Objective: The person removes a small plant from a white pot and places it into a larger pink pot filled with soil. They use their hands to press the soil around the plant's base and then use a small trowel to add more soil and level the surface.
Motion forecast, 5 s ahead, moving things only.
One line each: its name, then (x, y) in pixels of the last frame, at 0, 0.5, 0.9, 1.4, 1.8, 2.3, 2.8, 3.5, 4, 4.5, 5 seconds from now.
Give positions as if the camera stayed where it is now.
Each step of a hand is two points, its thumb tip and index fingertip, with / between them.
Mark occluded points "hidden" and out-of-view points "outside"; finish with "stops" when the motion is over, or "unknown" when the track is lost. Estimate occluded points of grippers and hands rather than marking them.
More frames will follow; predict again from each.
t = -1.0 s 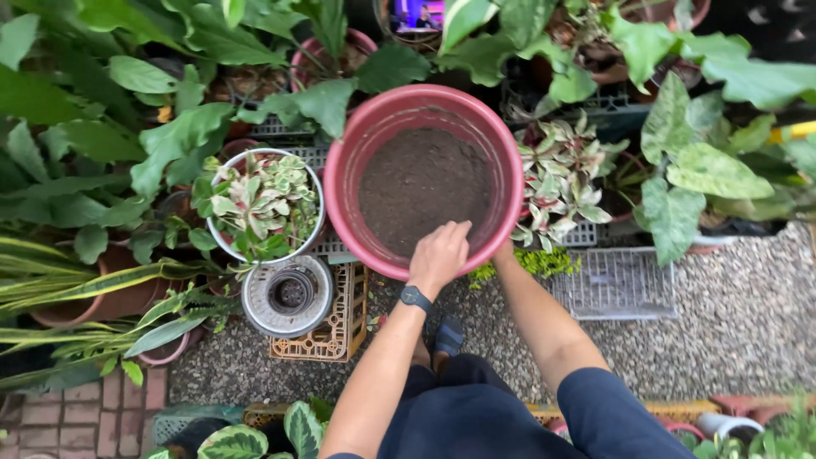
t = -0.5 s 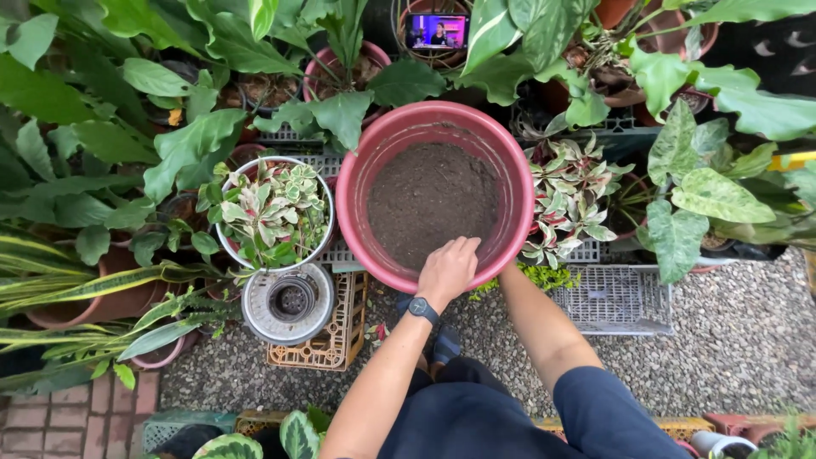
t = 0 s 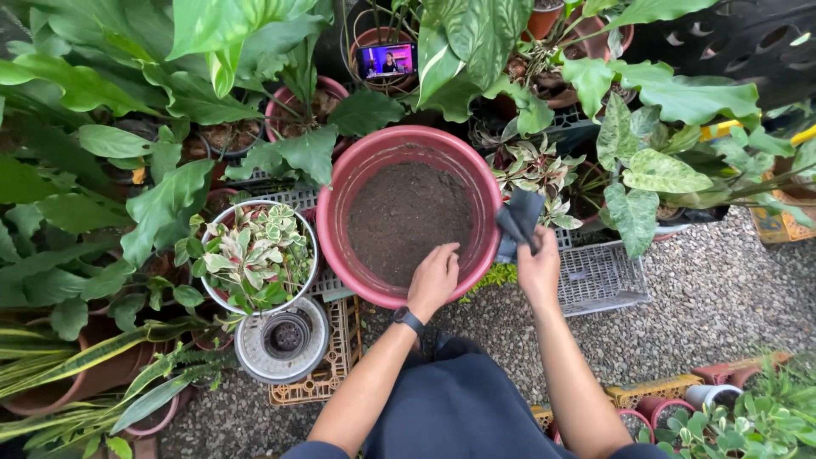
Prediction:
small black plastic nursery bag: (514, 229) (421, 231) (416, 201) (418, 206) (426, 205) (417, 187) (428, 199) (411, 209) (410, 210) (408, 211) (407, 192)
small black plastic nursery bag: (525, 209) (415, 198) (443, 192) (429, 187) (429, 180) stops
left hand: (454, 257)/(456, 245) (407, 211)/(408, 205) (412, 200)/(414, 196) (407, 194)/(411, 191) (418, 198)/(418, 199) (414, 187)/(409, 193) (411, 194)/(406, 202) (400, 204)/(402, 187) (397, 206)/(401, 188) (400, 201)/(407, 204) (393, 195)/(394, 184)
right hand: (523, 241)/(529, 228) (430, 213)/(436, 212) (457, 187)/(459, 185) (426, 193)/(426, 188) (425, 196)/(432, 194) (424, 182)/(428, 198) (428, 172)/(426, 177) (407, 195)/(414, 211) (407, 198)/(413, 218) (401, 233)/(399, 216) (412, 193)/(411, 199)

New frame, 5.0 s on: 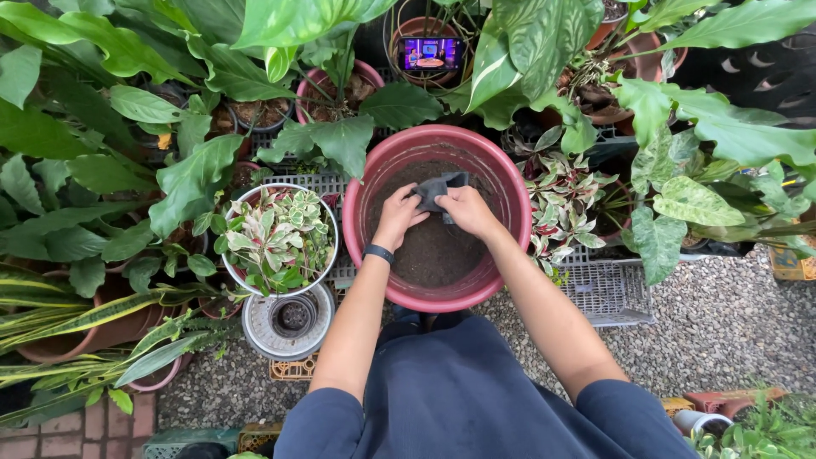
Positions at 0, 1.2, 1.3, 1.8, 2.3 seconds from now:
small black plastic nursery bag: (432, 195) (409, 229) (411, 230) (421, 224) (420, 232)
left hand: (417, 196)/(418, 184) (400, 222)/(388, 211) (409, 223)/(388, 215) (403, 225)/(399, 218) (399, 230)/(402, 226)
right hand: (438, 199)/(436, 204) (396, 200)/(403, 219) (401, 195)/(402, 214) (446, 229)/(438, 228) (455, 248)/(452, 250)

